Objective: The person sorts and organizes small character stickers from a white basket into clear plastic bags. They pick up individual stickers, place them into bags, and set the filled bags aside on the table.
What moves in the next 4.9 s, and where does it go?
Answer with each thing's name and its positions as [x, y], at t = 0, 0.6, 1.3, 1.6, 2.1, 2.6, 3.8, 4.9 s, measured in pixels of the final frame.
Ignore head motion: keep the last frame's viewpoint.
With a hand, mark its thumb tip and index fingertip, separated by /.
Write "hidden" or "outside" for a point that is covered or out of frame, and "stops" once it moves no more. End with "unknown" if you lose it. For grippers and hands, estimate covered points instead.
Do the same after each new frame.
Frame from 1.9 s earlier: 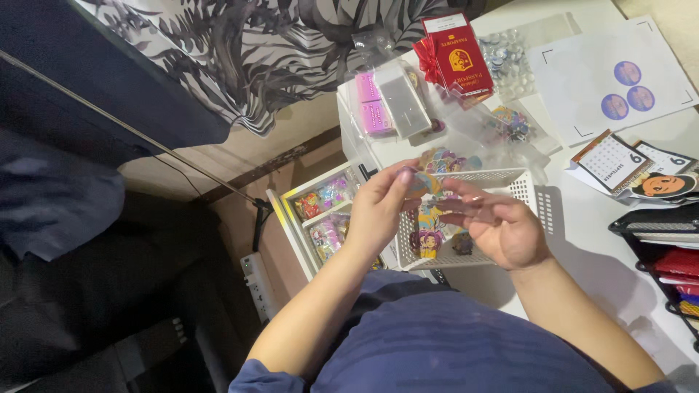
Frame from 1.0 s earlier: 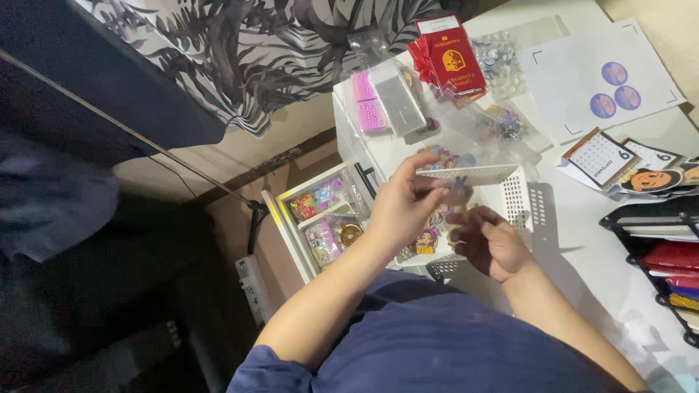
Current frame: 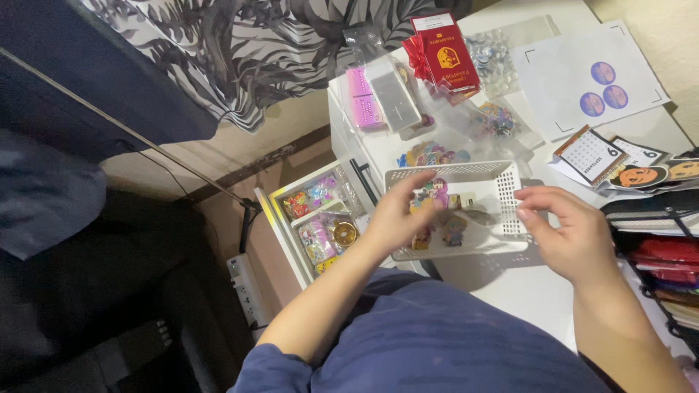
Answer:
small clear plastic bag: [494, 216] [480, 224] [480, 199] [481, 201] [480, 209] [477, 218] [395, 245] [499, 290]
orange and blue character stickers: [478, 216] [477, 232] [484, 198] [486, 200] [483, 208] [480, 218] [457, 229] [450, 236]
left hand: [441, 204]/[434, 174] [485, 212]/[482, 211] [452, 198]/[461, 204] [454, 217]/[461, 212] [471, 212]/[470, 207] [482, 222]/[473, 217] [383, 255]/[385, 246] [449, 253]/[441, 247]
right hand: [523, 209]/[523, 210] [493, 202]/[503, 199] [498, 192]/[510, 187] [505, 198]/[518, 193] [496, 202]/[505, 195] [493, 211]/[501, 209] [463, 225]/[460, 210] [458, 227]/[452, 228]

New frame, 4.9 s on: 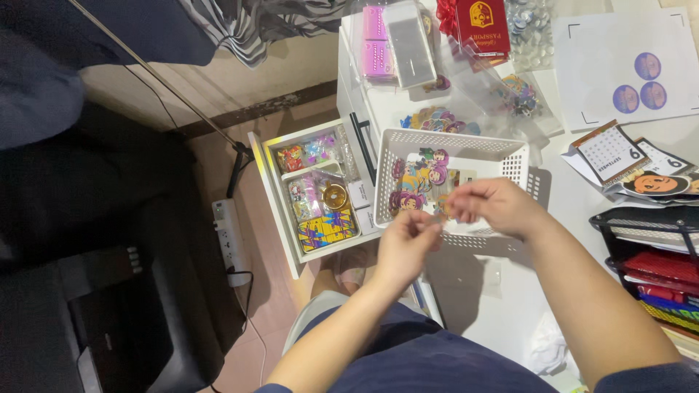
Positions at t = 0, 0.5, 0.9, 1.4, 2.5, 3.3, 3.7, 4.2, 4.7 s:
orange and blue character stickers: [442, 211] [422, 213] [441, 202] [421, 200] [414, 205] [423, 205] [435, 204] [404, 211] [395, 219]
orange, teal and pink character stickers: hidden [465, 208] [465, 211] [451, 209] hidden hidden hidden hidden [474, 166]
left hand: [438, 228]/[431, 221] [419, 215]/[421, 210] [433, 206]/[443, 200] [418, 193]/[422, 193] [414, 216]/[417, 203] [426, 209]/[426, 198] [442, 213]/[435, 197] [410, 216]/[406, 206] [396, 220]/[399, 210]
right hand: [454, 203]/[447, 203] [463, 205]/[462, 200] [458, 194]/[457, 184] [460, 220]/[462, 180] [470, 215]/[471, 211] [459, 209]/[460, 196] [456, 207]/[453, 195] [466, 206]/[464, 203] [453, 202]/[455, 182]

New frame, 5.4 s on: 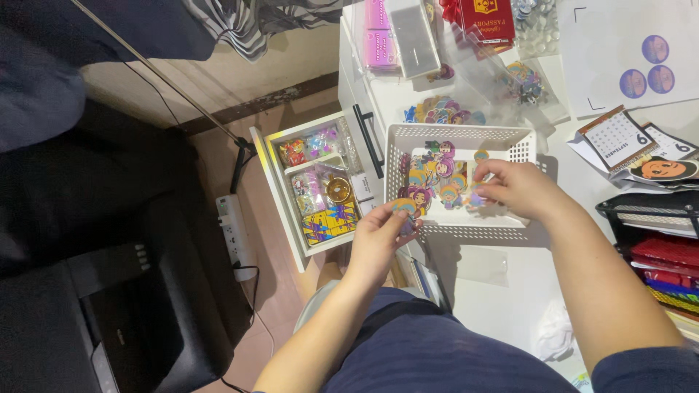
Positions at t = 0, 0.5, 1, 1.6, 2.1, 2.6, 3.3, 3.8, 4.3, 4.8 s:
orange and blue character stickers: [404, 211] [407, 212] [407, 211] [403, 214] [401, 215] [402, 214] [408, 213] [406, 213] [412, 211] [440, 232]
orange, teal and pink character stickers: [481, 157] [488, 166] [485, 167] [485, 167] [483, 174] hidden hidden hidden [487, 177] [487, 177]
left hand: [405, 212]/[407, 202] [407, 214]/[415, 208] [407, 213]/[415, 204] [403, 219]/[406, 205] [402, 219]/[405, 207] [402, 218]/[403, 204] [408, 217]/[403, 202] [405, 220]/[400, 199] [409, 221]/[406, 198] [443, 238]/[448, 231]
right hand: [482, 191]/[477, 183] [497, 152]/[484, 150] [503, 159]/[489, 140] [447, 204]/[449, 184] [491, 173]/[490, 168] [460, 188]/[467, 176] [477, 193]/[484, 190] [473, 189]/[481, 183] [478, 212]/[479, 205] [478, 200]/[477, 189]

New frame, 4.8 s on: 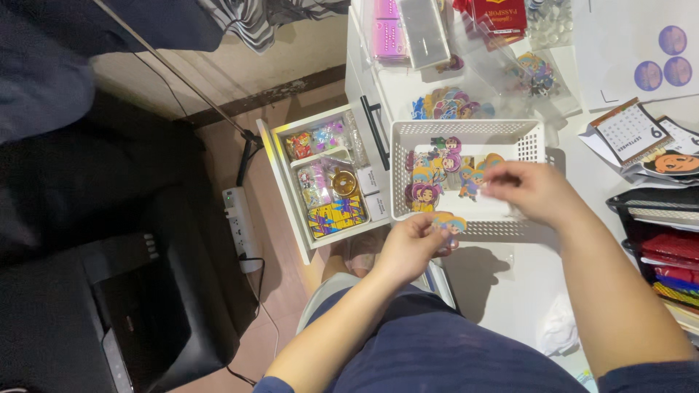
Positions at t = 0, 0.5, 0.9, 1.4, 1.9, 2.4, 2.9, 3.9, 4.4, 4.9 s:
small clear plastic bag: [491, 260] [491, 260] [491, 260] [491, 260] [491, 260] hidden hidden [418, 183] [415, 155] [424, 140]
orange and blue character stickers: [446, 224] [432, 224] [432, 221] [431, 220] [435, 222] [462, 249] [583, 266] [431, 220] [425, 182] [442, 150]
left hand: [448, 230]/[454, 222] [434, 231]/[433, 215] [434, 227]/[433, 212] [433, 224]/[432, 211] [438, 223]/[438, 212] [458, 253]/[442, 207] [494, 250]/[503, 231] [423, 138]/[397, 129] [400, 114]/[386, 128] [405, 95]/[388, 106]
right hand: [485, 192]/[483, 181] [484, 185]/[483, 179] [477, 171]/[478, 161] [468, 199]/[471, 182] [463, 228]/[469, 214] [471, 255]/[459, 238] [593, 268]/[591, 261] [439, 220]/[435, 209] [428, 185]/[429, 175] [450, 153]/[450, 150]

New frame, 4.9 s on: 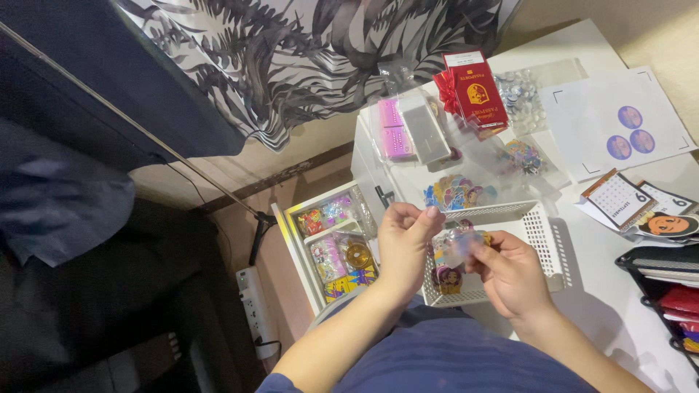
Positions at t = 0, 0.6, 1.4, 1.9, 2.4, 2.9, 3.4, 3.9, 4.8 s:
small clear plastic bag: [450, 238] [466, 236] [517, 206] [577, 117] [549, 146] stops
orange and blue character stickers: [465, 243] [467, 236] [511, 209] [575, 111] [549, 146] stops
small clear plastic bag: hidden hidden hidden hidden hidden [485, 159] [496, 177] [487, 241] [482, 246]
left hand: [433, 209]/[418, 216] [458, 227]/[435, 214] [448, 227]/[431, 210] [420, 223]/[416, 214] [425, 224]/[420, 219] [417, 230]/[414, 221] [446, 232]/[441, 219] [492, 255]/[477, 230] [488, 271]/[475, 264]
right hand: [474, 246]/[473, 243] [468, 241]/[477, 258] [538, 218]/[537, 205] [587, 139]/[595, 135] [524, 182]/[527, 195] [488, 171]/[497, 153] [507, 181]/[508, 176] [488, 252]/[501, 228] [483, 263]/[479, 237]

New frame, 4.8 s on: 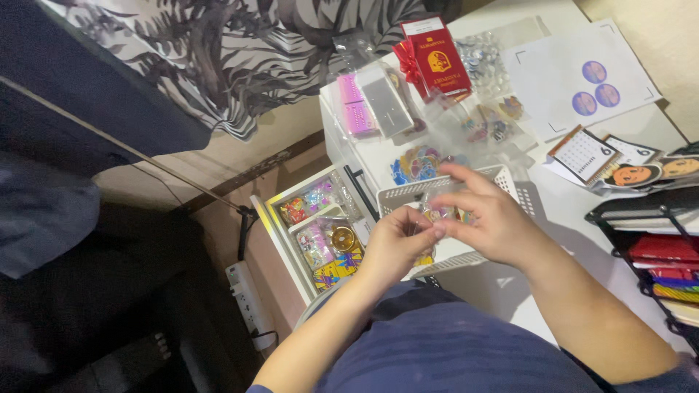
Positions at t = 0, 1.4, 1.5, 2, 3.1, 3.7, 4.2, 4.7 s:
orange, teal and pink character stickers: hidden [487, 195] [481, 191] [472, 212] [437, 240] [434, 250] [438, 224] [435, 224]
small clear plastic bag: [437, 213] [446, 214] [450, 217] [443, 221] [436, 240] [440, 251] [438, 224] [437, 225]
left hand: [446, 237]/[434, 232] [436, 236]/[418, 196] [441, 242]/[427, 201] [433, 231]/[422, 199] [439, 234]/[426, 215] [448, 247]/[440, 237] [421, 234]/[417, 223] [432, 238]/[425, 230]
right hand: [437, 229]/[432, 204] [470, 196]/[470, 186] [460, 191]/[463, 182] [457, 218]/[460, 205] [445, 239]/[444, 235] [449, 249]/[447, 246] [445, 226]/[450, 202] [451, 223]/[449, 210]

